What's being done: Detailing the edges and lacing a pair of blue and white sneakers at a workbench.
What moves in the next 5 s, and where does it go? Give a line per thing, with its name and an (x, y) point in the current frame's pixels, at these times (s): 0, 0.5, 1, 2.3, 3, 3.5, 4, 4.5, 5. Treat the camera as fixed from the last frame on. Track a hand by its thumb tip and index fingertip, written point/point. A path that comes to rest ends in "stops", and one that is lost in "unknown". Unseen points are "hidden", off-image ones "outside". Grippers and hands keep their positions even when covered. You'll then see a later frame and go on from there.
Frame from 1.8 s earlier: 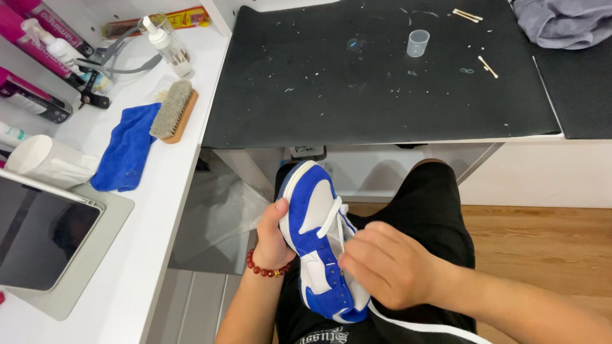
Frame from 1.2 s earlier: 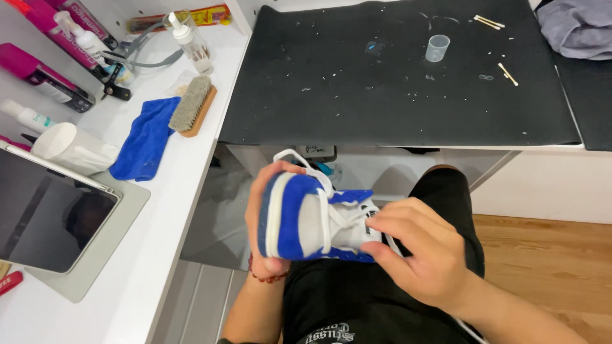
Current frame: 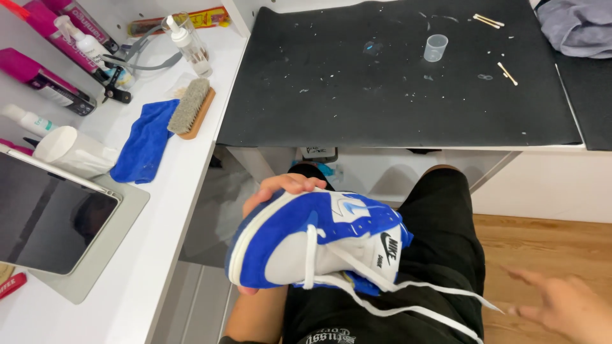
blue and white sneaker: (323, 241) (350, 241) (370, 241) (363, 242) (361, 249) (359, 254) (352, 256) (348, 252) (345, 249)
white shoelace: (382, 285) (399, 283) (403, 282) (390, 279) (393, 271) (382, 280) (377, 277) (376, 270) (361, 287)
left hand: (247, 299)/(262, 189) (288, 295)/(319, 194) (337, 279)/(353, 190) (324, 270)/(343, 188) (318, 291)/(334, 196) (312, 319)/(325, 216) (297, 304)/(322, 213) (298, 312)/(311, 214) (291, 230)/(308, 218)
right hand: (514, 306)/(509, 265) (377, 248)/(372, 229) (386, 236)/(386, 229) (385, 229)/(375, 217) (390, 229)/(401, 221) (397, 238)/(404, 240) (393, 265)/(389, 237) (383, 258)/(395, 247) (365, 297)/(375, 293)

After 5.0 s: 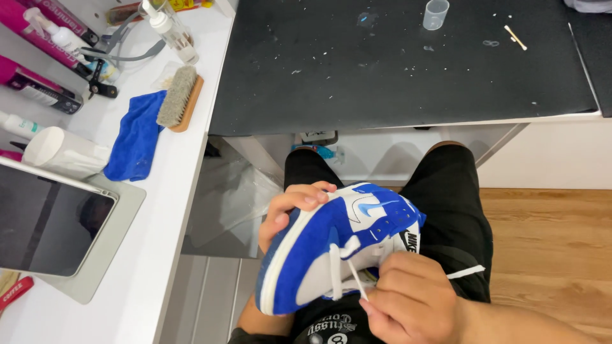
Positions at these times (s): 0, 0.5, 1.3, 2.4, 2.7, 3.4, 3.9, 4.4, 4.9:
blue and white sneaker: (339, 245) (329, 239) (343, 251) (355, 248) (354, 253) (352, 254) (349, 263) (351, 271) (354, 271)
white shoelace: (359, 283) (340, 295) (363, 287) (375, 281) (372, 285) (378, 276) (364, 295) (354, 293) (370, 286)
left hand: (284, 228)/(300, 215) (259, 206)/(291, 198) (292, 302)/(313, 208) (328, 305)/(327, 212) (314, 301)/(331, 207) (332, 330)/(319, 233) (318, 296)/(332, 257) (338, 283)/(338, 271) (335, 291)/(335, 279)
right hand: (364, 292)/(372, 289) (346, 325)/(362, 327) (364, 248)/(358, 235) (373, 243)/(377, 240) (387, 248)/(376, 240) (380, 244)/(378, 236) (359, 277)/(362, 270) (360, 297)/(364, 289) (394, 293)/(399, 287)

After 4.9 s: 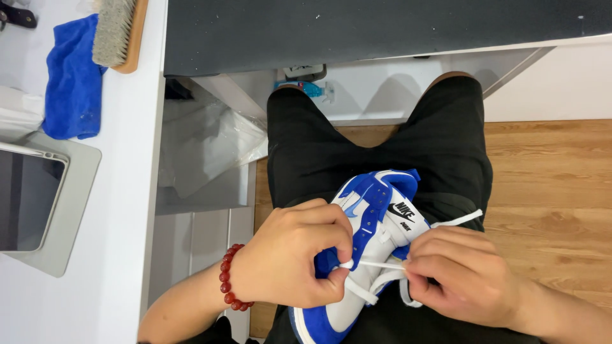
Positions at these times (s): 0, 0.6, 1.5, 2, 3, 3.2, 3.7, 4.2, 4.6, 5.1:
white shoelace: (378, 266) (383, 264) (367, 287) (365, 288) (370, 272) (376, 272) (375, 268) (377, 270) (368, 284) (364, 285)
left hand: (336, 275)/(337, 263) (335, 279)/(341, 261) (339, 264)/(348, 252) (336, 264)/(344, 249) (346, 269)/(342, 265) (349, 268)/(343, 260) (333, 279)/(341, 262) (332, 278)/(345, 263) (325, 307)/(334, 273) (310, 339)/(321, 286)
right hand: (405, 269)/(412, 265) (425, 262)/(438, 256) (372, 267)/(368, 251) (375, 273)/(381, 271) (383, 266)/(385, 256) (384, 284)/(387, 269) (395, 275)/(396, 271) (386, 280)/(385, 266) (371, 281)/(368, 267) (376, 264)/(369, 251)

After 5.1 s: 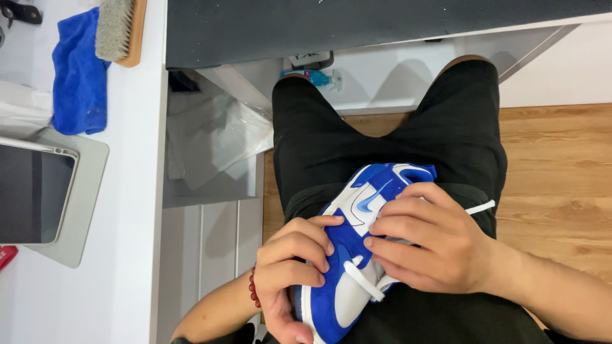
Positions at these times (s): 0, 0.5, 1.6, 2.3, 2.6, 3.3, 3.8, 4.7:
blue and white sneaker: (358, 247) (368, 240) (335, 150) (331, 174) (373, 169) (422, 107) (412, 115) (404, 122)
blue and white sneaker: hidden hidden outside outside (184, 230) (310, 136) (300, 143) (298, 149)
white shoelace: (365, 281) (388, 268) (360, 163) (351, 182) (396, 217) (417, 178) (407, 178) (399, 175)
left hand: (310, 336)/(322, 282) (294, 320)/(314, 245) (193, 238)/(147, 180) outside (198, 257)/(181, 262) (285, 178)/(275, 180) (281, 181)/(271, 183) (282, 184)/(275, 183)
right hand: (378, 259)/(371, 246) (392, 204)/(385, 192) (366, 139)/(364, 132) (357, 150)/(355, 141) (419, 141)/(420, 130) (476, 113)/(489, 98) (460, 127)/(472, 112) (439, 145)/(450, 126)

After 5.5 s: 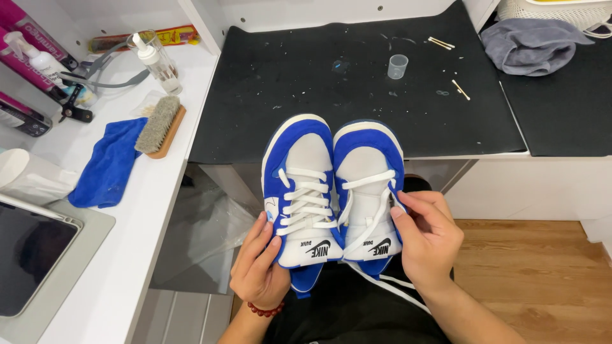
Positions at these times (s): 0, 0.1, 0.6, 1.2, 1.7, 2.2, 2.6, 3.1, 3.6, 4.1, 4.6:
blue and white sneaker: (369, 196) (368, 196) (368, 200) (367, 200) (367, 200) (367, 202) (367, 200) (368, 203) (367, 205) (367, 208) (368, 213)
blue and white sneaker: (302, 199) (301, 200) (300, 203) (299, 203) (299, 203) (297, 206) (296, 206) (297, 207) (300, 209) (304, 207) (305, 211)
right hand: (396, 210)/(399, 196) (396, 209)/(399, 195) (395, 211)/(397, 196) (394, 215)/(395, 201) (395, 215)/(397, 201) (395, 214)/(396, 200) (395, 212)/(396, 199) (397, 212)/(398, 199) (394, 216)/(395, 201) (388, 221)/(391, 205) (390, 221)/(395, 203)

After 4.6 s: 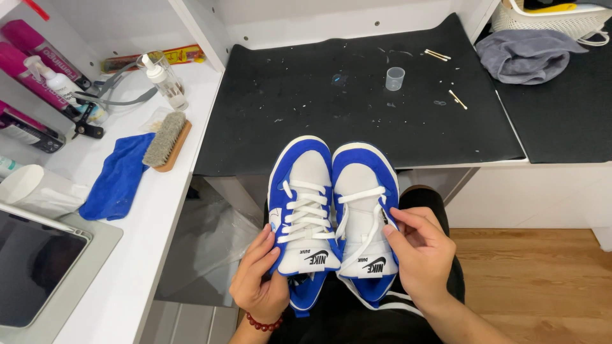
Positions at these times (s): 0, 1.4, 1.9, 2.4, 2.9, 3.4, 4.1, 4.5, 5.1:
blue and white sneaker: (365, 222) (351, 232) (342, 242) (317, 248) (306, 247) (305, 246) (309, 232) (303, 224) (298, 222)
white shoelace: (365, 244) (352, 262) (350, 280) (334, 279) (329, 280) (328, 287) (334, 274) (334, 260) (334, 246)
right hand: (387, 229)/(391, 212) (381, 226)/(381, 209) (378, 235)/(377, 216) (347, 248)/(340, 222) (332, 246)/(325, 224) (332, 249)/(329, 228) (331, 250)/(328, 248) (343, 229)/(340, 240) (348, 232)/(339, 230)

